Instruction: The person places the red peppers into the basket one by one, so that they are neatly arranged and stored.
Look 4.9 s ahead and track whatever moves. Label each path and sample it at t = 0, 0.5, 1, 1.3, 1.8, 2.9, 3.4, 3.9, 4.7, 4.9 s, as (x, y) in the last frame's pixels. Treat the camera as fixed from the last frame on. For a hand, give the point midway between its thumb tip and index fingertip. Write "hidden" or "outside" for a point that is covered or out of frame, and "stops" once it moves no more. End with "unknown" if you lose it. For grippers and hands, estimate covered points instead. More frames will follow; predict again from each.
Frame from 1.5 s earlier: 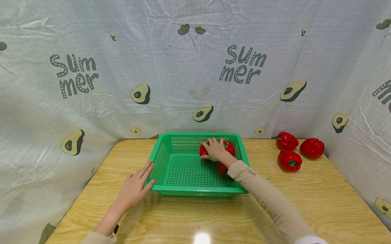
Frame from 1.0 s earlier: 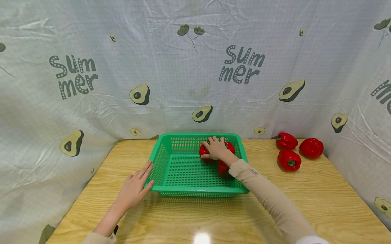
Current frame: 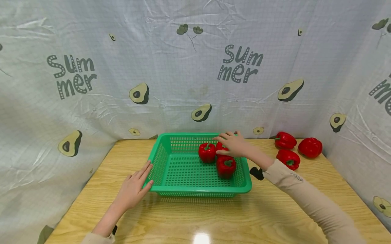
red bell pepper: (288, 160) (288, 160) (288, 160) (288, 160) (288, 160) (287, 160) (287, 160) (286, 162) (283, 167) (282, 168)
right hand: (212, 147) (233, 159) (253, 164) (264, 168) (282, 170) (281, 163) (281, 163) (280, 165) (276, 167) (274, 168)

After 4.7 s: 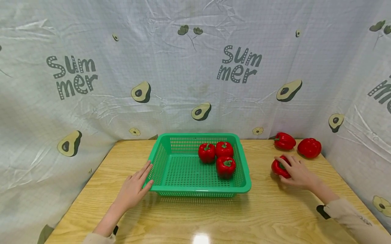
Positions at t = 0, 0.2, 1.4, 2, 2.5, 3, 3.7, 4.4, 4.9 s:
red bell pepper: (282, 167) (281, 167) (258, 157) (236, 152) (216, 152) (204, 155) (205, 162) (206, 165) (206, 166)
right hand: (275, 167) (273, 168) (247, 163) (225, 158) (206, 157) (194, 160) (195, 167) (197, 171) (198, 170)

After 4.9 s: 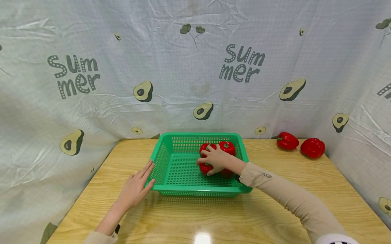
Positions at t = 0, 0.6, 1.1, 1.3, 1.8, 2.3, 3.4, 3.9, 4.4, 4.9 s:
right hand: (199, 170) (205, 163) (228, 158) (239, 152) (265, 145) (277, 140) (280, 143) (280, 144) (279, 145) (275, 147)

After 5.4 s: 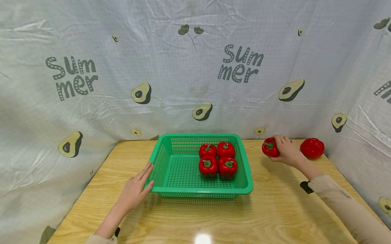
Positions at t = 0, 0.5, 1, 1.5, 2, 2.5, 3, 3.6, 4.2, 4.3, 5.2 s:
red bell pepper: (272, 148) (264, 149) (250, 145) (227, 140) (203, 141) (191, 146) (190, 150) (191, 153) stops
right hand: (268, 148) (257, 148) (241, 146) (217, 141) (194, 141) (182, 147) (180, 152) (182, 153) (182, 153) (182, 154) (196, 151)

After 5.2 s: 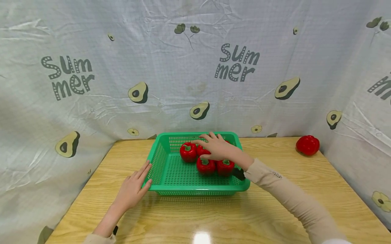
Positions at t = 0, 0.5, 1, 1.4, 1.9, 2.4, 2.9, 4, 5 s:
red bell pepper: (308, 145) (308, 145) (308, 145) (308, 145) (308, 145) (307, 144) (308, 147) (300, 148) (272, 150)
right hand: (193, 150) (224, 154) (257, 151) (279, 148) (300, 147) (301, 146) (304, 146) (295, 148) (271, 152)

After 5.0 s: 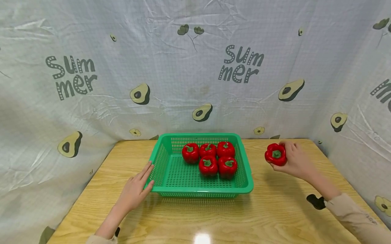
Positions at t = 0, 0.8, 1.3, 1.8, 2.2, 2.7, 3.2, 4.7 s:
red bell pepper: (276, 155) (244, 151) (219, 149) (196, 148) (192, 157) (190, 162) (189, 165) (188, 161)
left hand: (151, 173) (151, 173) (151, 173) (151, 173) (151, 174) (151, 173) (151, 173) (151, 165)
right hand: (274, 155) (238, 152) (211, 149) (188, 149) (184, 158) (183, 161) (182, 165) (197, 159)

